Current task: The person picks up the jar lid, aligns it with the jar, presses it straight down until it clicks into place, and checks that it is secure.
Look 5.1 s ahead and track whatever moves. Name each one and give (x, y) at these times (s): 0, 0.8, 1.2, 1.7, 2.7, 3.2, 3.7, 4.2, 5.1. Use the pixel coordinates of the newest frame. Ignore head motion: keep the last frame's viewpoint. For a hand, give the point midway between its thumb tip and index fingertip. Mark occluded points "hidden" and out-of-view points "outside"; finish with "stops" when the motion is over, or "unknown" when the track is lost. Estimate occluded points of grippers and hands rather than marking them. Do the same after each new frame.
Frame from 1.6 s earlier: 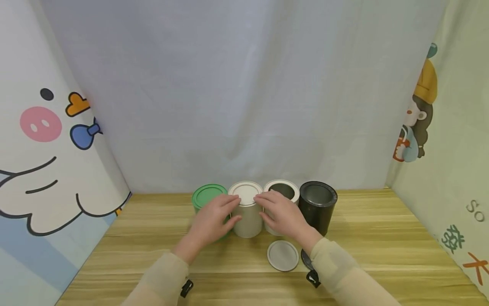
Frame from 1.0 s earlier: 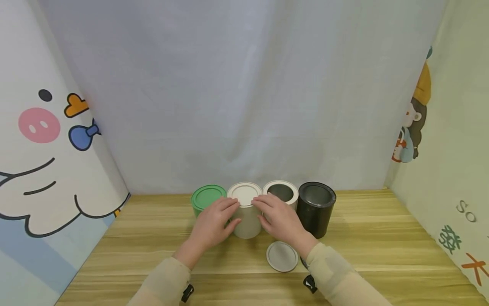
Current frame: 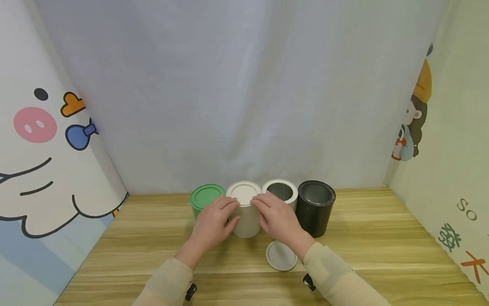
left hand: (237, 207) (237, 207) (239, 208) (249, 221) (259, 239) (268, 245) (270, 246) (270, 248) (269, 255)
right hand: (251, 203) (253, 206) (257, 210) (270, 218) (285, 235) (285, 243) (283, 246) (281, 248) (280, 250)

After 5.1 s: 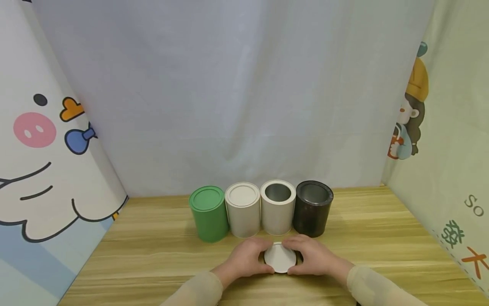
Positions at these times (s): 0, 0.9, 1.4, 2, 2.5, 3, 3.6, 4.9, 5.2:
white round jar lid: (280, 257) (282, 248) (283, 247) (285, 243) (286, 226) (285, 208) (281, 192) stops
left hand: (269, 255) (269, 242) (271, 242) (272, 238) (272, 224) (272, 208) (269, 193) (265, 197) (265, 196)
right hand: (280, 251) (281, 243) (283, 242) (286, 238) (288, 223) (290, 206) (287, 192) (283, 188) (283, 189)

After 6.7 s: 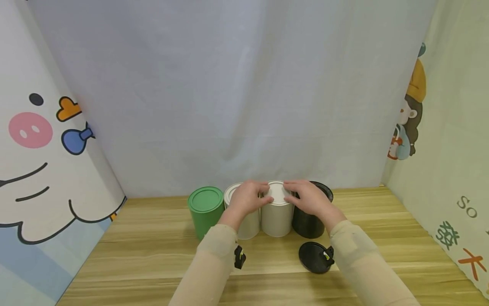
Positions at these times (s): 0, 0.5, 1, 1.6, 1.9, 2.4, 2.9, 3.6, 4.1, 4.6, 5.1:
left hand: (267, 194) (268, 191) (268, 191) (266, 195) (268, 190) (268, 200) (268, 203) stops
right hand: (279, 189) (279, 190) (279, 191) (280, 190) (283, 190) (285, 198) (285, 201) stops

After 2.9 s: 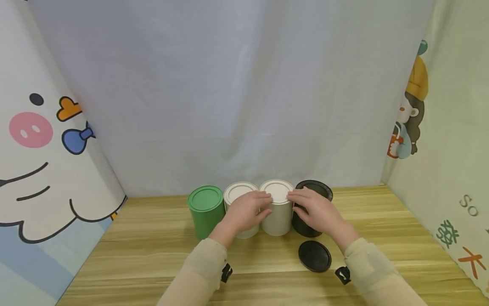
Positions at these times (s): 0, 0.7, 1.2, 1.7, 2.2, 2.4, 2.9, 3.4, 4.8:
left hand: (268, 203) (269, 203) (269, 203) (269, 204) (270, 203) (271, 203) (278, 210) (286, 229) (299, 245)
right hand: (285, 200) (285, 199) (285, 199) (285, 200) (284, 202) (284, 202) (289, 209) (298, 222) (315, 244)

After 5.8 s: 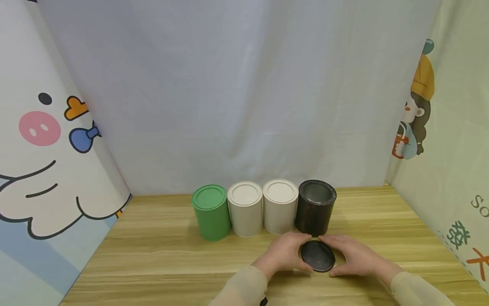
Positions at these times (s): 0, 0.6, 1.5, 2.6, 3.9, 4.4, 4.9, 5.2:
black round jar lid: (317, 256) (318, 256) (317, 258) (328, 244) (325, 208) (321, 193) stops
left hand: (305, 248) (304, 251) (304, 251) (310, 236) (308, 206) (306, 194) stops
right hand: (315, 249) (313, 251) (312, 252) (323, 240) (328, 206) (325, 192) stops

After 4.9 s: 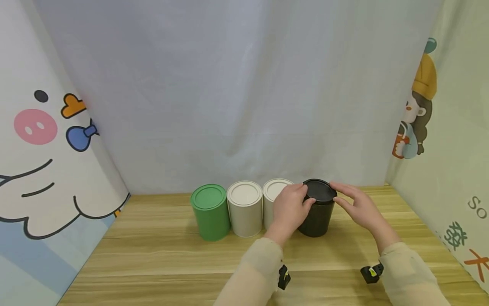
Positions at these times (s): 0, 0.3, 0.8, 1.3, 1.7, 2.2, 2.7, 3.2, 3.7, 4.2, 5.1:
left hand: (305, 192) (304, 194) (304, 192) (310, 202) (310, 205) (310, 206) (310, 206) (310, 205) (308, 199) stops

